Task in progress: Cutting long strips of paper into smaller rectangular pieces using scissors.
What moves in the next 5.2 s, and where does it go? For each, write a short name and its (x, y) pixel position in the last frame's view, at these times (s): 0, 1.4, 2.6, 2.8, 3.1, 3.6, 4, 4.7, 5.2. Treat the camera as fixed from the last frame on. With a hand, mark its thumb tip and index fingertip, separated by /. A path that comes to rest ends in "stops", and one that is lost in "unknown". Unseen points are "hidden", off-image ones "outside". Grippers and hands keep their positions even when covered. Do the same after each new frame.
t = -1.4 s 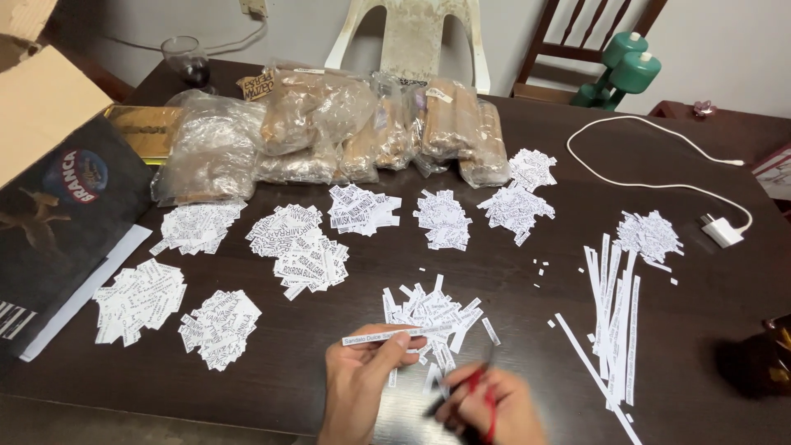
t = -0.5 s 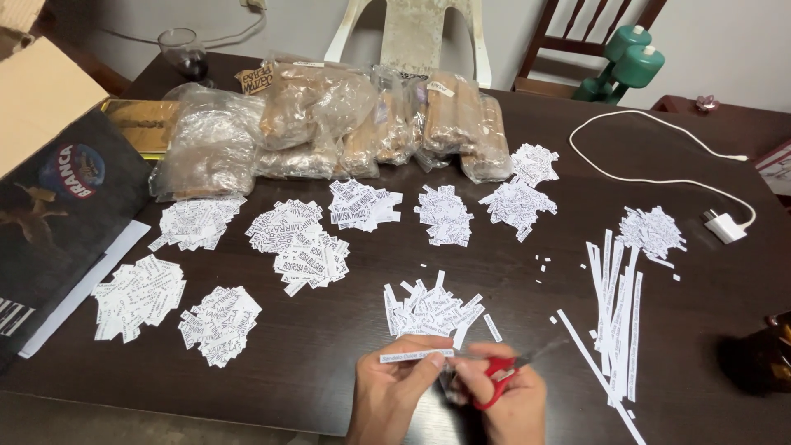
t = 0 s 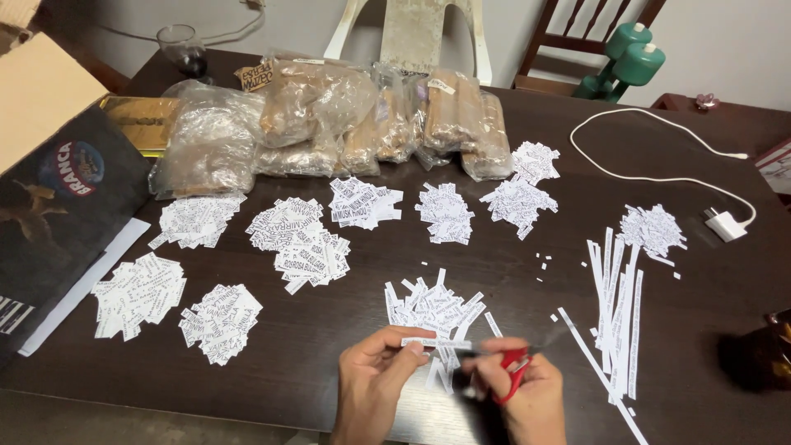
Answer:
red-handled scissors: (520, 362) (563, 427) (622, 435) (595, 418) (569, 407) (635, 403) (568, 413) (527, 380) (479, 390)
long printed paper strip: (602, 376) (602, 376) (570, 403) (508, 378) (433, 361) (509, 348) (458, 394) (411, 352) (396, 339)
left hand: (420, 347)/(433, 346) (488, 416)/(455, 419) (582, 415)/(580, 415) (492, 365)/(484, 380) (382, 344)/(380, 336) (426, 391)/(423, 381) (484, 400)/(486, 418) (459, 360)/(452, 367) (426, 337)/(438, 335)
right hand: (481, 359)/(482, 348) (558, 434)/outside (562, 424)/(572, 404) (533, 413)/(539, 411) (510, 406)/(519, 401) (548, 389)/(564, 382) (505, 417)/(512, 401) (471, 382)/(483, 356) (456, 411)/(443, 399)

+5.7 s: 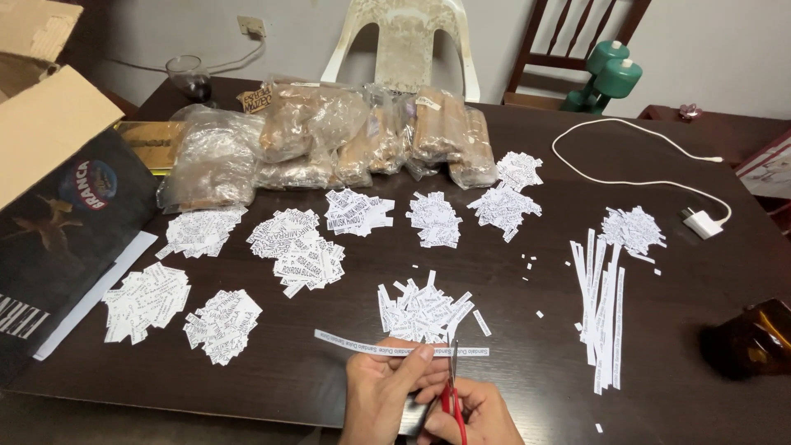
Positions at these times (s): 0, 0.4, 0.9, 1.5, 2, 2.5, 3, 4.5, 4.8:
red-handled scissors: (451, 392) (501, 366) (466, 379) (443, 390) (499, 363) (440, 394) (442, 392) (456, 388) (499, 382)
long printed paper strip: (402, 351) (380, 352) (382, 331) (404, 347) (396, 361) (412, 345) (398, 353) (416, 355) (433, 350)
left hand: (431, 348)/(436, 353) (430, 350)/(441, 343) (402, 331)/(411, 331) (421, 346)/(427, 356) (434, 359)/(443, 351) (418, 343)/(429, 353) (422, 349)/(431, 363) (424, 354)/(434, 348) (426, 344)/(427, 343)
right hand: (422, 415)/(420, 408) (452, 368)/(456, 357) (449, 393)/(438, 381) (417, 414)/(413, 406) (453, 363)/(465, 348) (420, 430)/(409, 409) (415, 406)/(415, 408) (433, 403)/(424, 404) (480, 405)/(460, 398)

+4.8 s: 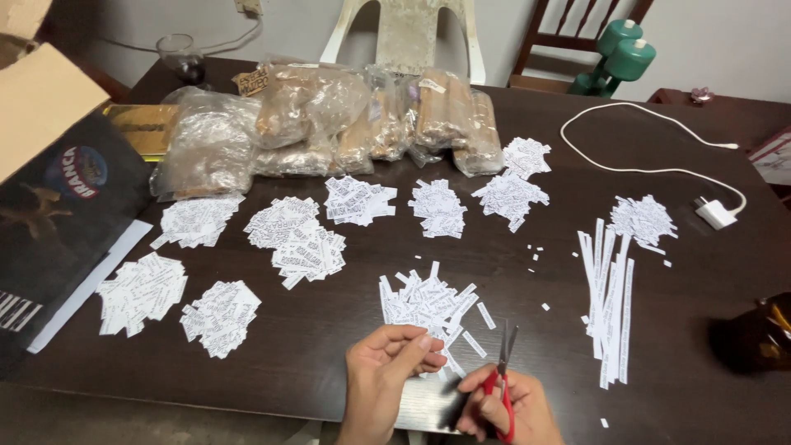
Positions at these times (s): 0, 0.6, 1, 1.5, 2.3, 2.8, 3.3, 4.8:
red-handled scissors: (502, 376) (534, 380) (546, 375) outside outside (650, 422) (543, 385) (536, 372)
long printed paper strip: (435, 345) (554, 337) (558, 330) hidden hidden hidden hidden hidden
long printed paper strip: hidden hidden hidden hidden (576, 364) (551, 380) (470, 393) (470, 289)
long printed paper strip: hidden hidden hidden hidden (578, 359) (632, 347) stops
left hand: (428, 338)/(429, 337) (550, 335)/(549, 337) (555, 331)/(556, 332) (537, 371)/(540, 339) (550, 429)/(553, 432) (498, 381)/(495, 376) (422, 402)/(407, 389) (512, 305)/(514, 315)
right hand: (483, 400)/(462, 391) (507, 405)/(506, 389) (514, 393)/(519, 397) outside/(668, 418) outside/(573, 408) (584, 409)/(593, 390) (493, 380)/(511, 355) (508, 389)/(500, 376)

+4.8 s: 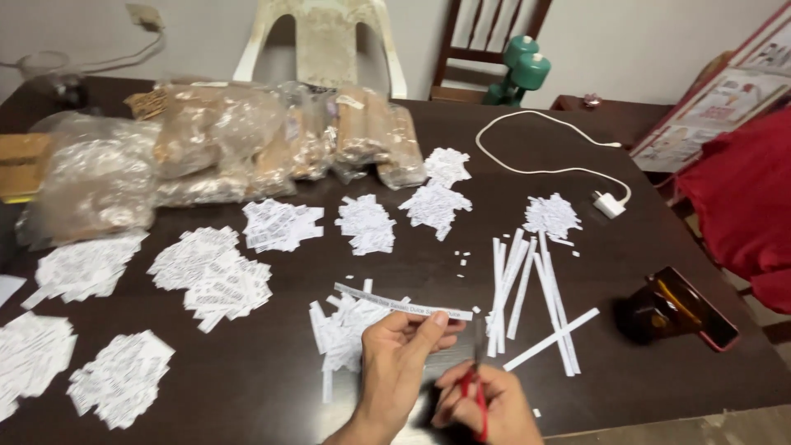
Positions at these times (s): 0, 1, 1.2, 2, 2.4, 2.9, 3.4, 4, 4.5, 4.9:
red-handled scissors: (475, 376) (534, 341) (542, 342) (440, 376) (420, 379) (471, 344) (402, 393) (458, 357) (474, 350) (405, 396)
long printed paper strip: (403, 305) (428, 334) (400, 323) (398, 334) (350, 338) (354, 355) (359, 352) (348, 365) (359, 358) (378, 364)
left hand: (443, 316)/(447, 325) (464, 337)/(471, 332) (437, 324)/(446, 320) (428, 332)/(435, 340) (398, 331)/(409, 334) (380, 354)/(389, 347) (382, 347)/(394, 356) (388, 362)/(398, 359) (358, 355)/(372, 356) (382, 358)/(392, 366)
right hand: (450, 397)/(443, 386) (484, 339)/(498, 328) (494, 341)/(498, 333) (411, 401)/(408, 390) (394, 400)/(392, 398) (424, 350)/(433, 333) (375, 426)/(368, 416) (409, 366)/(414, 350) (427, 361)/(429, 351) (376, 428)/(371, 424)

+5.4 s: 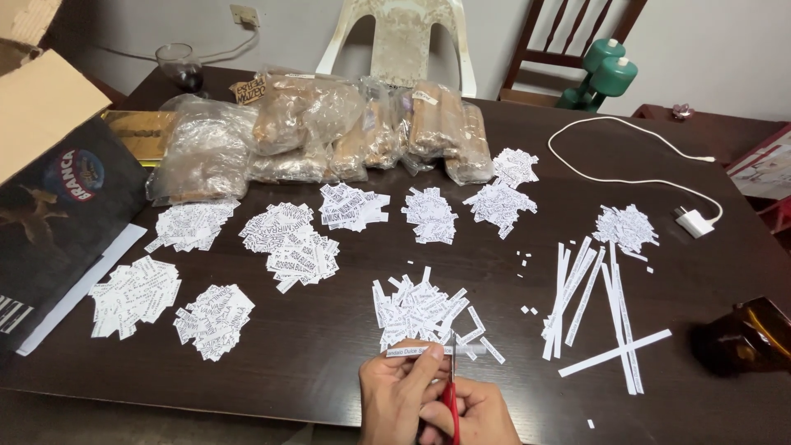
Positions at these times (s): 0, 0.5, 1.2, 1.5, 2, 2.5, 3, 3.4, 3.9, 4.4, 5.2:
red-handled scissors: (451, 389) (512, 365) (535, 363) (522, 367) (461, 391) (460, 392) (510, 418) outside outside (531, 437) (510, 391)
long printed paper strip: (420, 351) (430, 364) (451, 350) (438, 345) (464, 352) (465, 355) (469, 358) hidden hidden hidden hidden
long printed paper strip: (614, 352) (614, 352) (614, 352) (614, 352) (614, 352) (614, 352) (614, 352) (614, 352) (562, 433) (485, 413) (423, 400)
left hand: (439, 348)/(446, 359) (449, 362)/(458, 362) (434, 361)/(433, 337) (427, 342)/(436, 351) (454, 349)/(458, 378) (455, 353)/(459, 385) (466, 362)/(424, 400) outside/(577, 389) (483, 430)/(490, 441) (429, 402)/(440, 412) (456, 383)/(455, 397)
right hand: (420, 408)/(417, 411) (462, 366)/(475, 345) (485, 362)/(495, 350) (478, 371)/(476, 372) (432, 418)/(429, 408) (431, 413)/(442, 419) (504, 434)/outside outside/(664, 434) (506, 436)/(495, 424) (515, 422)/(515, 414) (472, 389)/(483, 370)

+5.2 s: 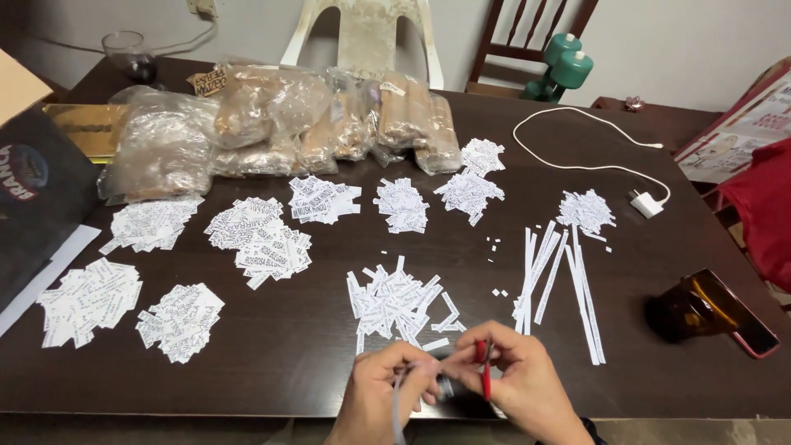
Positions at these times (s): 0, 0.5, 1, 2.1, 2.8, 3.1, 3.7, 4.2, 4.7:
red-handled scissors: (486, 367) (464, 385) (494, 374) (437, 365) (494, 332) (445, 359) (427, 366) (457, 353) (553, 351)
long printed paper strip: (403, 383) (385, 323) (428, 327) (397, 327) (392, 335) (363, 316) (392, 329) (383, 317) (378, 319)
left hand: (434, 364)/(434, 377) (407, 316)/(414, 333) (452, 321)/(464, 335) (421, 320)/(428, 322) (414, 329)/(423, 326) (390, 311)/(401, 317) (416, 322)/(425, 338) (412, 325)/(410, 328) (326, 325)/(323, 302)
right hand: (450, 369)/(460, 350) (449, 407)/(434, 390) (463, 390)/(454, 385) (410, 389)/(411, 388) (448, 332)/(460, 320) (430, 378)/(420, 367) (402, 394)/(398, 394) (433, 350)/(431, 355) (517, 347)/(514, 345)

